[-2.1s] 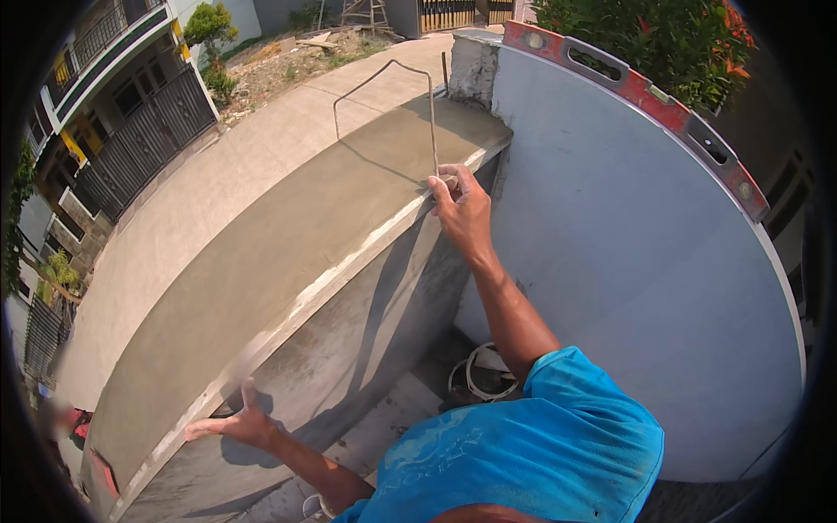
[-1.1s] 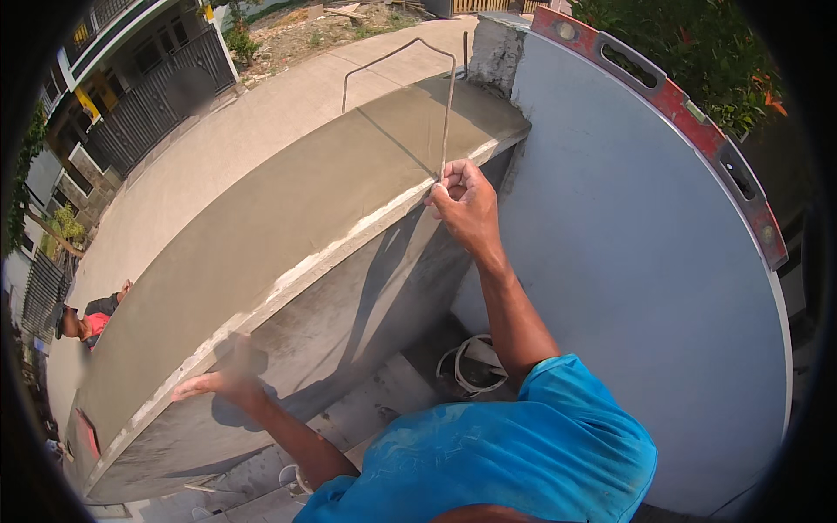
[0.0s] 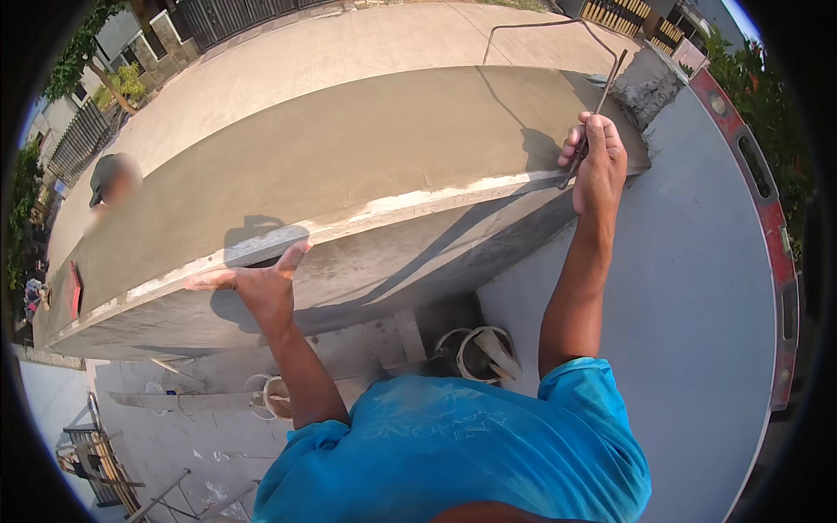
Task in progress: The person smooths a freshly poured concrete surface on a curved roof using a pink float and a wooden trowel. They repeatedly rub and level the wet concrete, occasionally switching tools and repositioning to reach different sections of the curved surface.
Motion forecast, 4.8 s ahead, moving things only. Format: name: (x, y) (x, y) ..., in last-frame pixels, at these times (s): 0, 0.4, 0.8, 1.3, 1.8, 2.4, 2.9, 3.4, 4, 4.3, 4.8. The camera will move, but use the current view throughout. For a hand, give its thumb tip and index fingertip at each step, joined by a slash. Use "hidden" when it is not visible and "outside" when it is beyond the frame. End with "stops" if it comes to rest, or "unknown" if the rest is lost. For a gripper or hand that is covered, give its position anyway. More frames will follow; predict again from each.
bent metal rod clamp: (582, 24) (603, 88) (565, 189) (560, 145) (542, 33) (727, 393) (599, 276) (594, 253) (595, 261) (600, 303) (567, 342)
long metal straightedge: (311, 233) (329, 227) (334, 221) (333, 226) (320, 233) (267, 229) (247, 216) (238, 221) (248, 214) (296, 283) (308, 340)
left hand: (298, 240)/(221, 256) (276, 238)/(211, 261) (279, 238)/(224, 246) (282, 238)/(201, 270) (303, 243)/(200, 273) (251, 255)/(202, 263) (226, 254)/(198, 270) (210, 256)/(195, 269) (203, 252)/(195, 259) (247, 315)/(238, 310) (293, 341)/(286, 342)
right hand: (596, 117)/(579, 121) (596, 109)/(580, 126) (589, 112)/(576, 134) (567, 65)/(560, 79) outside (683, 321)/(665, 314) (583, 224)/(570, 225) (569, 194)/(556, 195) (583, 204)/(577, 195) (617, 252)/(609, 240) (603, 266)/(591, 251)

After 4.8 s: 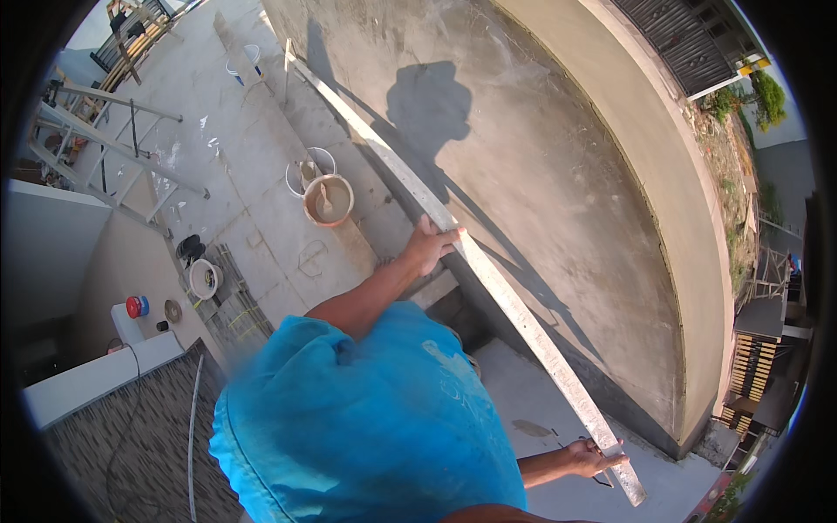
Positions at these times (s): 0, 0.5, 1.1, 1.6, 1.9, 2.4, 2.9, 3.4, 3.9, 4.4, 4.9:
bent metal rod clamp: (605, 480) (506, 365) (463, 298) (459, 310) (460, 315) (457, 316) (465, 305) (467, 317) (391, 227) stops
long metal straightedge: (460, 241) (439, 244) (439, 246) (451, 275) (454, 287) (451, 283) (458, 279) (356, 164) stops
left hand: (461, 232)/(446, 217) (424, 215)/(414, 212) (391, 226)/(388, 227) (381, 313)/(381, 305) (377, 308)/(377, 299) (371, 300)/(366, 291) (382, 289)/(373, 287) (382, 303)/(375, 289) (384, 303)/(379, 289) stops
right hand: (626, 465)/(622, 449) (572, 383)/(563, 385) (505, 313)/(495, 314) (487, 317)/(478, 318) (475, 319)/(473, 320) (473, 316)/(473, 315) (477, 307)/(476, 308) (468, 312)/(466, 314) (430, 274)/(431, 275) (449, 322)/(449, 316) (446, 227)/(455, 224)

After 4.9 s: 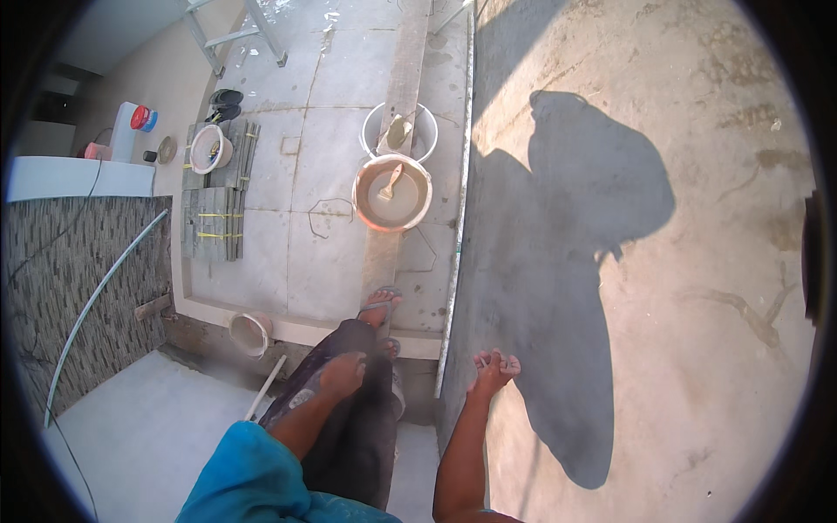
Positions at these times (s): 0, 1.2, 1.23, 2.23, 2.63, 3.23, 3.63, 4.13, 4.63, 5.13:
wooden-handled paintbrush: (390, 184) (390, 190) (391, 191) (386, 192) (381, 190) (332, 185) (371, 144) (427, 123) (478, 107) (522, 294)
left hand: (363, 368)/(362, 357) (393, 203)/(379, 191) (396, 198)/(381, 186) (386, 200)/(390, 193) (386, 193)/(385, 187) (284, 182)/(298, 186) (321, 133)/(339, 137) (369, 93)/(388, 102) (472, 79)/(476, 91) (557, 256)/(548, 259)
right hand: (495, 354)/(505, 353) (530, 384)/(525, 390) (532, 383)/(525, 390) (534, 381)/(533, 388) (532, 373)/(532, 379) (476, 341)/(492, 332) unknown

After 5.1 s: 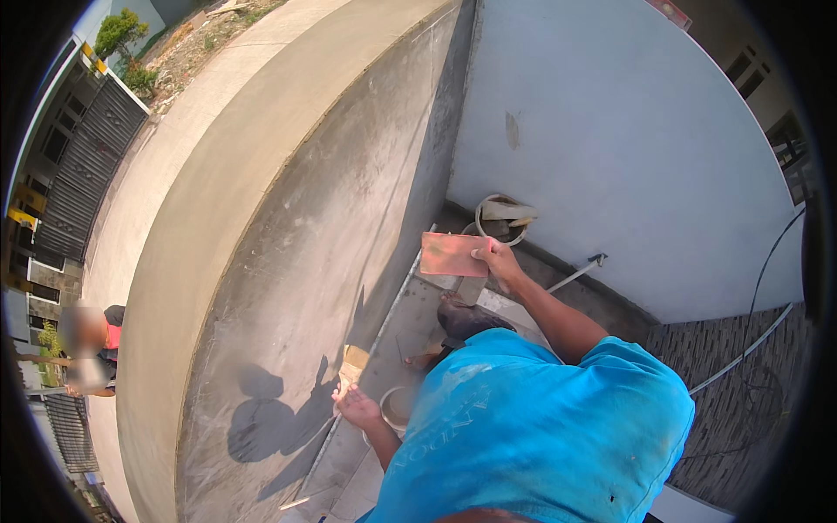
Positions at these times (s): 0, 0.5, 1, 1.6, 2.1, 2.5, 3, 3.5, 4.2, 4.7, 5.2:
wooden-handled paintbrush: (351, 369) (372, 289) (393, 224) (376, 237) (396, 221) (364, 256) (380, 274) (380, 253) (379, 257) (385, 236) (420, 170)
pink plastering float: (454, 255) (473, 193) (475, 129) (468, 87) (426, 179) (501, 36) (467, 2) (465, 10) (467, 14) (455, 17) (469, 85)
left hand: (332, 397)/(335, 389) (349, 312)/(351, 306) (368, 242)/(371, 235) (348, 273)/(353, 267) (360, 246)/(365, 239) (339, 281)/(341, 276) (369, 296)/(368, 296) (362, 276)/(364, 276) (361, 281)/(364, 281) (366, 260)/(367, 259) (400, 182)/(400, 177)
right hand: (472, 254)/(471, 244) (491, 200)/(484, 189) (503, 139)/(488, 128) (491, 93)/(483, 83) (438, 157)/(417, 153) (507, 33)/(513, 22) outside (466, 12)/(468, 2) (467, 11)/(476, 0) (456, 8)/(460, 1) (469, 89)/(463, 73)

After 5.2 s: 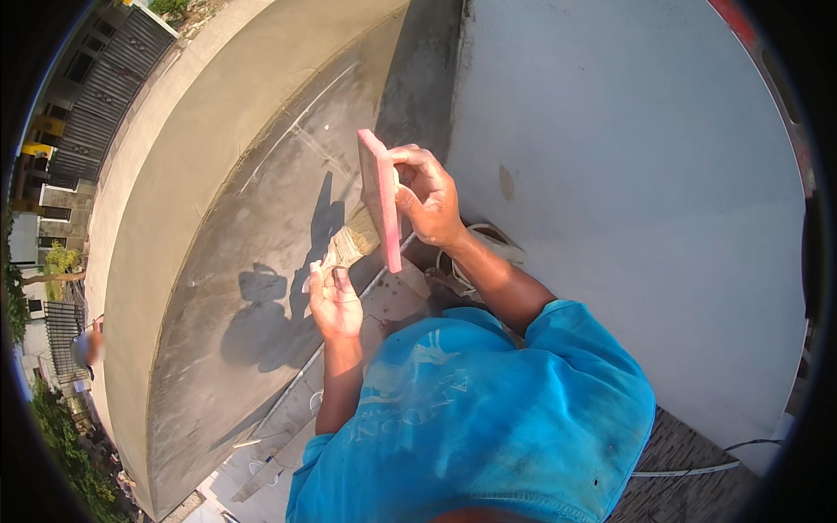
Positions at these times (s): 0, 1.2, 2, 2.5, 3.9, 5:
wooden-handled paintbrush: (343, 251) (304, 309) (305, 308) (304, 312) (308, 307) (318, 300)
pink plastering float: (381, 199) (403, 40) (359, 157) (358, 167) (432, 40) (451, 22)
left hand: (312, 271)/(317, 260) (284, 338)/(292, 330) (284, 339)/(291, 330) (284, 339)/(290, 332) (286, 333)/(292, 324) (294, 329)/(298, 320)
right hand: (390, 193)/(389, 159) (442, 8)/outside (360, 165)/(368, 145) (356, 174)/(366, 153) (438, 41)/(458, 15) (462, 18)/outside

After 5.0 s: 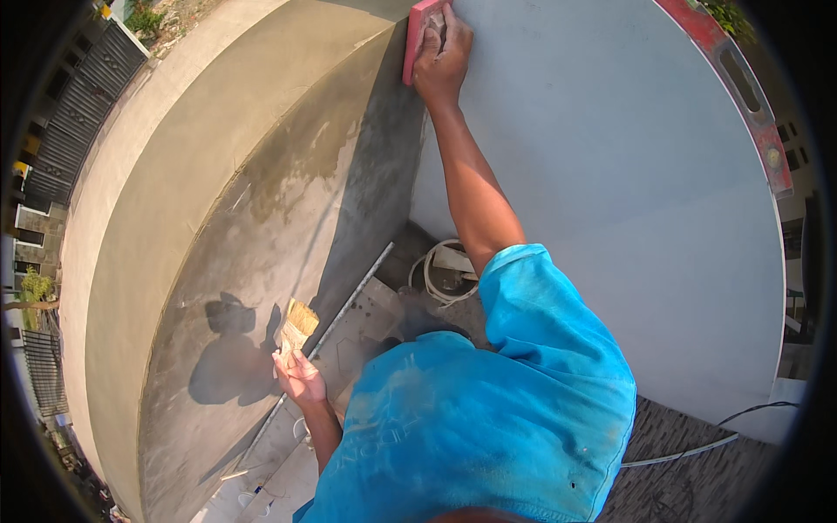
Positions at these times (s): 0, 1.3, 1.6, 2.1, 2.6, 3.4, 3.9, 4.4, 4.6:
wooden-handled paintbrush: (296, 329) (293, 342) (297, 331) (291, 351) (284, 307) (304, 327) (287, 335) (284, 346) (283, 345)
pink plastering float: (421, 37) (452, 21) (243, 154) (380, 43) (329, 309) (409, 82) (371, 121) (376, 75) (337, 106)
left hand: (274, 361)/(276, 352) (275, 367)/(280, 355) (278, 361)/(281, 350) (275, 373)/(278, 361) (266, 326)/(273, 308) (282, 352)/(283, 341) (262, 359)/(268, 349) (262, 372)/(267, 365) (262, 371)/(268, 364)
right hand: (432, 32)/(447, 10) outside (232, 123)/(238, 110) (363, 26)/(365, 22) (338, 300)/(313, 262) (421, 66)/(435, 44) (371, 122)/(382, 100) (364, 81)/(374, 63) (354, 90)/(367, 68)

